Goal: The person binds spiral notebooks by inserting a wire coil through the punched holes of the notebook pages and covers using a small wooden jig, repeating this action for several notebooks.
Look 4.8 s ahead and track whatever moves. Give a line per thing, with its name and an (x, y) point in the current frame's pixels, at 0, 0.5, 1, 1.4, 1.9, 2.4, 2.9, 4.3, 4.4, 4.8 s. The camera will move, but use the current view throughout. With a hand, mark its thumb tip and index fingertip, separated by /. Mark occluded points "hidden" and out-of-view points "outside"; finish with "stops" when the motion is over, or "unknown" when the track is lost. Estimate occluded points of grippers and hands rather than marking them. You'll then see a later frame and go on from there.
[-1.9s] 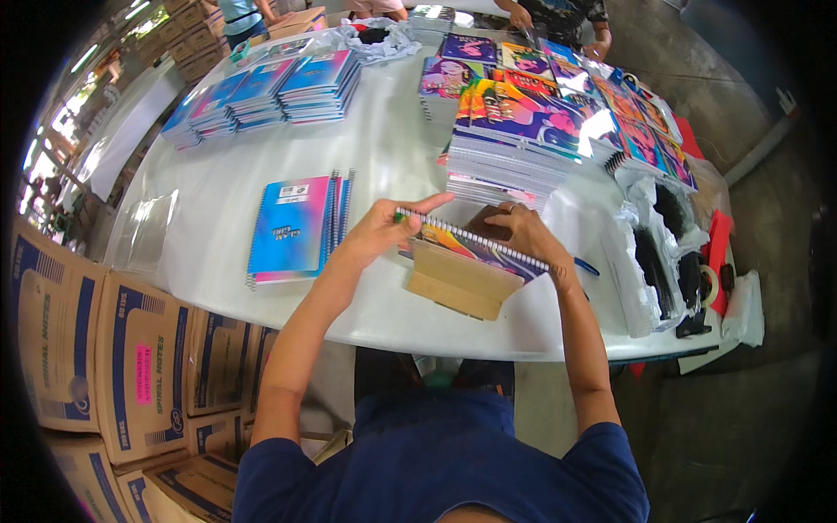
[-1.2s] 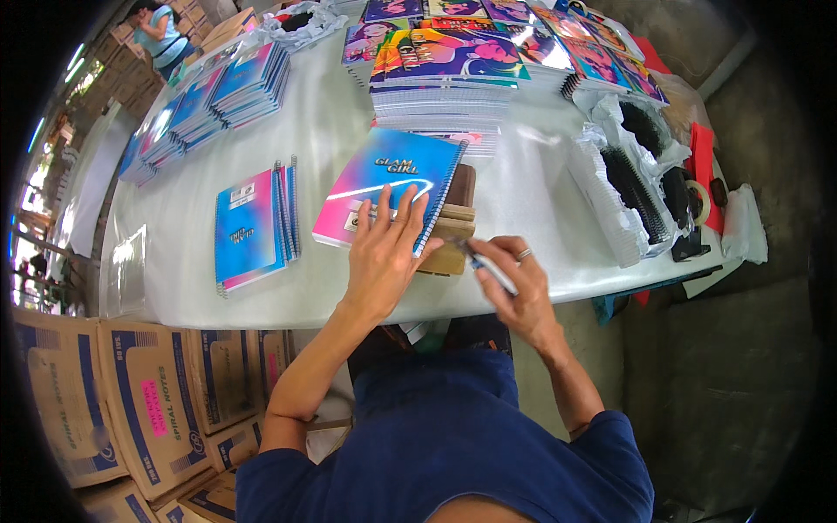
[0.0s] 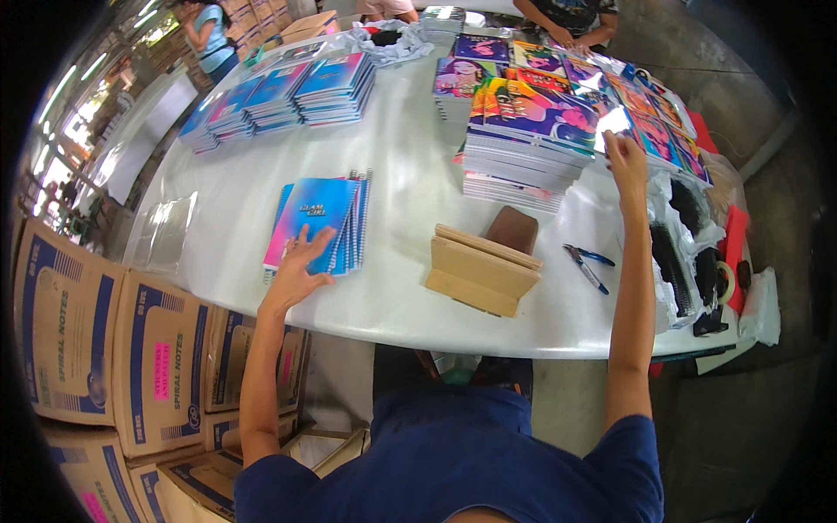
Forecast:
Glam Girl notebook: (539, 112) (556, 110) (531, 236) (497, 252) (493, 250) (493, 250) (490, 252) (488, 260) (488, 259) (489, 252)
black spiral coil: hidden hidden hidden hidden hidden (670, 231) (604, 278) (619, 296) (615, 298) (595, 288)
left hand: (336, 278)/(333, 234) (424, 185)/(398, 131) (479, 203)/(502, 190) (457, 253)/(447, 195) (401, 216)/(369, 173) (414, 207)/(385, 156) (549, 273)/(559, 240) (538, 294)/(559, 262) (542, 288)/(561, 254) (554, 283)/(575, 245)
right hand: (603, 133)/(605, 143) (592, 126)/(611, 134) (558, 270)/(572, 259) (520, 289)/(545, 258) (633, 235)/(642, 231) (662, 217)/(662, 214) (577, 273)/(573, 262) (572, 300)/(565, 286) (573, 300)/(568, 281) (573, 280)/(579, 271)

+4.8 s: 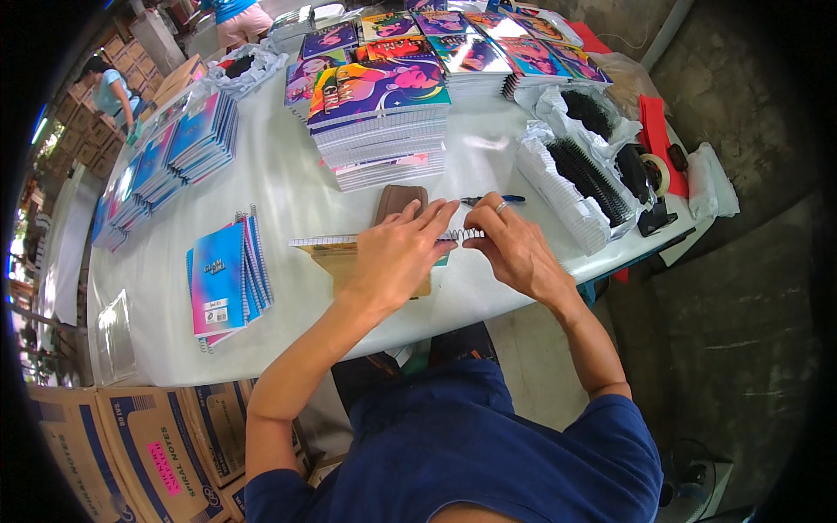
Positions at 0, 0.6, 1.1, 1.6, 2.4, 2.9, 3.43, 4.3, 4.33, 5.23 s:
Glam Girl notebook: (373, 243) (377, 247) (372, 245) (369, 245) (376, 243) (370, 243) (372, 240) (369, 237) (371, 237) (348, 227)
blue-handled pliers: (489, 201) (489, 201) (489, 201) (489, 201) (489, 201) (489, 201) (489, 201) (489, 201) (489, 201) (428, 294)
brown block: (400, 203) (401, 206) (451, 216) (433, 212) (410, 195) (385, 199) (360, 215) (372, 199) (382, 198) (413, 207)
black spiral coil: (497, 237) (493, 246) (473, 229) (463, 231) (442, 227) (407, 230) (389, 231) (370, 226) (372, 226) (400, 229)
left hand: (451, 248)/(458, 201) (468, 267)/(477, 205) (431, 247)/(410, 162) (419, 250)/(404, 169) (386, 246)/(363, 168) (365, 248)/(335, 176) (342, 243)/(278, 185) (319, 232)/(329, 199) (315, 227)/(329, 198) (400, 269)/(387, 228)
right hand: (470, 238)/(472, 226) (421, 229)/(396, 202) (471, 220)/(454, 220) (448, 219)/(435, 214) (463, 175)/(424, 192) (421, 182)/(390, 198) (371, 207)/(363, 211) (379, 212)/(374, 196) (389, 215)/(381, 196) (430, 304)/(420, 275)

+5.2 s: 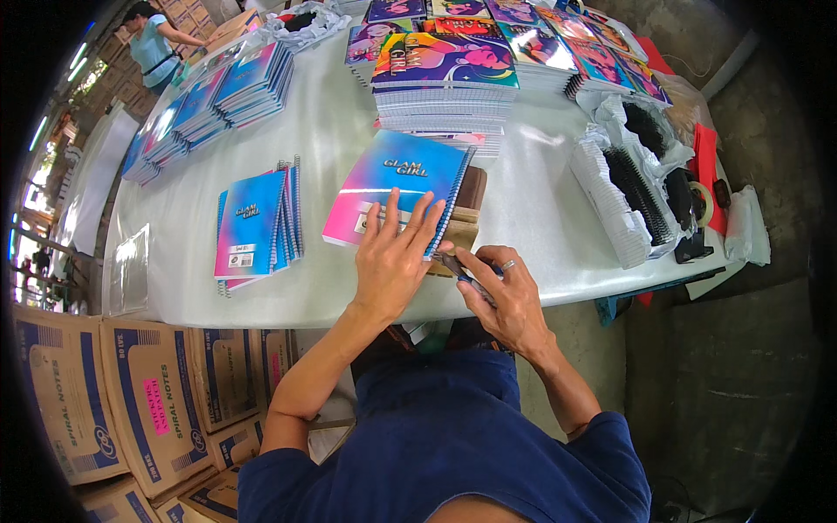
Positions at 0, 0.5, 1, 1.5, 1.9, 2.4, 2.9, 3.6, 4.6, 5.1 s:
Glam Girl notebook: (398, 191) (336, 190) (179, 194) (158, 221) (206, 209) (242, 228) stops
Glam Girl notebook: (449, 60) (449, 60) (449, 60) (449, 60) (449, 60) (449, 60) (463, 50) (426, 210) stops
blue-handled pliers: (468, 273) (519, 200) (544, 203) stops
black spiral coil: (450, 203) (321, 153) (144, 178) (134, 212) (163, 239) (210, 246) (210, 246) (210, 246) hidden hidden
black spiral coil: hidden hidden hidden hidden hidden hidden hidden hidden (629, 182) (634, 162)
left hand: (441, 243)/(437, 199) (322, 187)/(302, 143) (128, 226)/(125, 204) (114, 265)/(115, 235) (149, 220)/(155, 190) (218, 217)/(202, 192) (320, 133)/(300, 94) (376, 215)/(367, 166) (303, 198)/(278, 166) (341, 181)/(317, 135)
right hand: (466, 284)/(462, 253) (521, 211)/(514, 198) (365, 225)/(356, 202) (264, 233)/(253, 200) (249, 207)/(230, 197) (504, 55)/(536, 58) (518, 57)/(540, 67) (498, 253)/(492, 226) (599, 171)/(600, 163) (621, 146)/(619, 137)

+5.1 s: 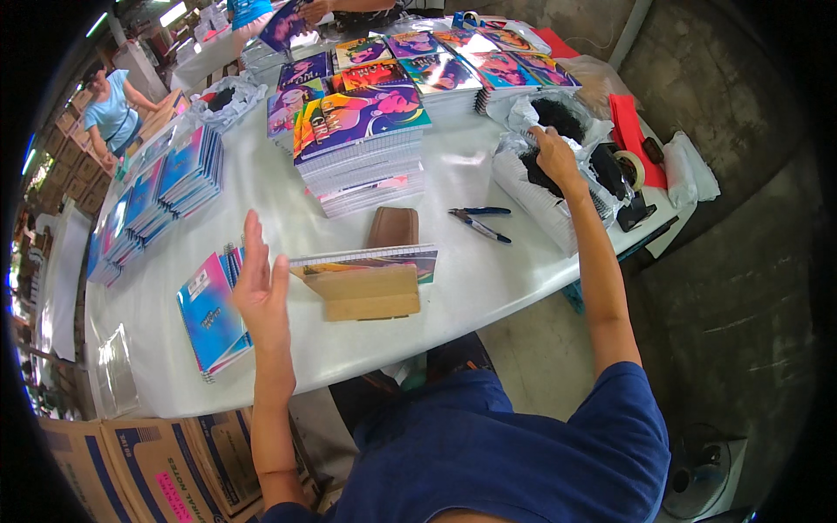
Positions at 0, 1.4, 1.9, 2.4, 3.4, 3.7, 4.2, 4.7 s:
brown block: (394, 228) (394, 228) (385, 227) (444, 233) (405, 223) (405, 226) (379, 230) (350, 236)
black spiral coil: (555, 154) (496, 267) (476, 258) (480, 248) (444, 245) (441, 251) (423, 253) (402, 256)
left hand: (285, 254)/(255, 217) (438, 280)/(434, 236) (458, 271)/(457, 219) (433, 262)/(405, 190) (396, 267)/(364, 188) (386, 268)/(353, 189) (367, 269)/(336, 193) (347, 272)/(313, 200)
right hand: (539, 144)/(535, 136) (453, 264)/(452, 255) (418, 240)/(404, 226) (470, 235)/(446, 226) (423, 232)/(407, 226) (440, 210)/(414, 219) (392, 233)/(384, 229) (376, 211)/(369, 223)

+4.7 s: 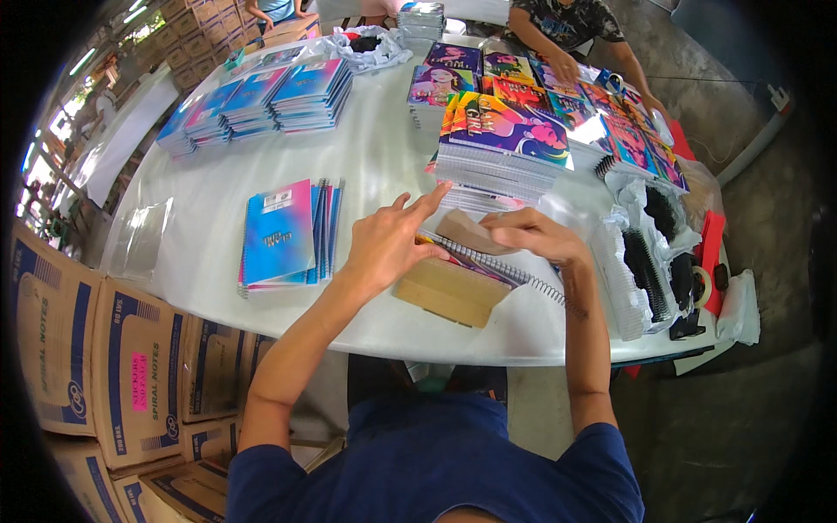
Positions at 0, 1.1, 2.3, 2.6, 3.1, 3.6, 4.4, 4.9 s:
Glam Girl notebook: (464, 259) (454, 253) (460, 251) (462, 253) (470, 241) (448, 238) (277, 196) (284, 221)
Glam Girl notebook: (507, 128) (507, 128) (507, 128) (507, 128) (507, 128) (507, 128) (507, 128) (525, 127)
blue-handled pliers: (574, 270) (574, 270) (574, 270) (574, 270) (562, 263) (511, 326) (560, 265) (560, 265)
brown block: (473, 231) (473, 229) (440, 209) (452, 221) (490, 240) stops
black spiral coil: (507, 271) (488, 256) (474, 245) (464, 247) (476, 238) (498, 252) (312, 199) (321, 221)
left hand: (443, 260)/(444, 180) (435, 247)/(381, 169) (408, 232)/(371, 183) (403, 226)/(399, 195) (426, 268)/(443, 215) (475, 293)/(490, 250) (299, 260)/(298, 210) (340, 233)/(334, 184)
right hand: (503, 220)/(483, 226) (491, 232)/(462, 218) (454, 210)/(440, 210) (460, 228)/(452, 221) (553, 279)/(566, 254) (495, 335)/(499, 304) (571, 230)/(575, 216) (559, 137)/(570, 144)

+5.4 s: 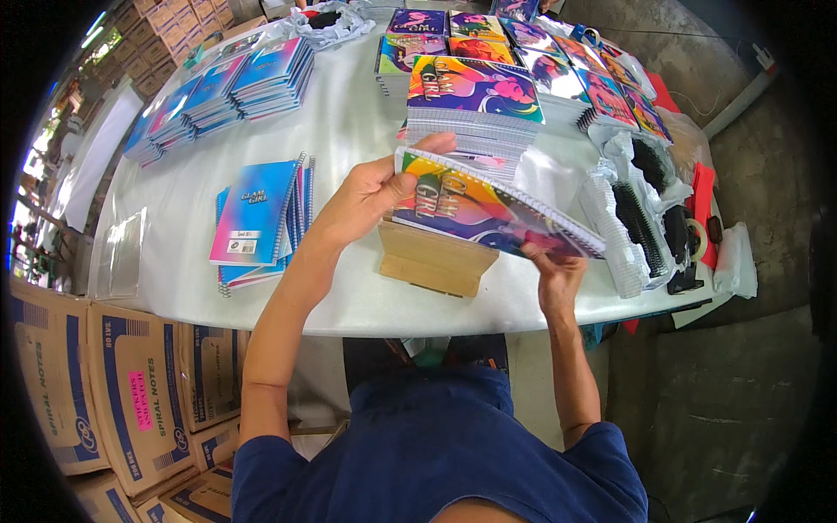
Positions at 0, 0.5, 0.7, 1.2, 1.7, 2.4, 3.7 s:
Glam Girl notebook: (490, 209) (448, 231) (448, 231) (448, 231) (448, 231) (442, 231) (438, 232)
brown block: (473, 206) (473, 206) (473, 206) (473, 206) (473, 206) (473, 206) (536, 217)
black spiral coil: hidden hidden hidden (639, 191) (648, 184) (572, 254) (550, 260)
left hand: (419, 176)/(440, 147) (363, 228)/(347, 171) (333, 214)/(313, 169) (338, 187)/(307, 141) (510, 238)/(522, 173) (507, 248)/(522, 217) (498, 252)/(521, 181)
right hand: (519, 246)/(530, 231) (594, 200)/(591, 187) (616, 197)/(617, 196) (630, 178)/(630, 172) (633, 171)/(633, 160) (544, 245)/(536, 246) (541, 221)/(521, 213)

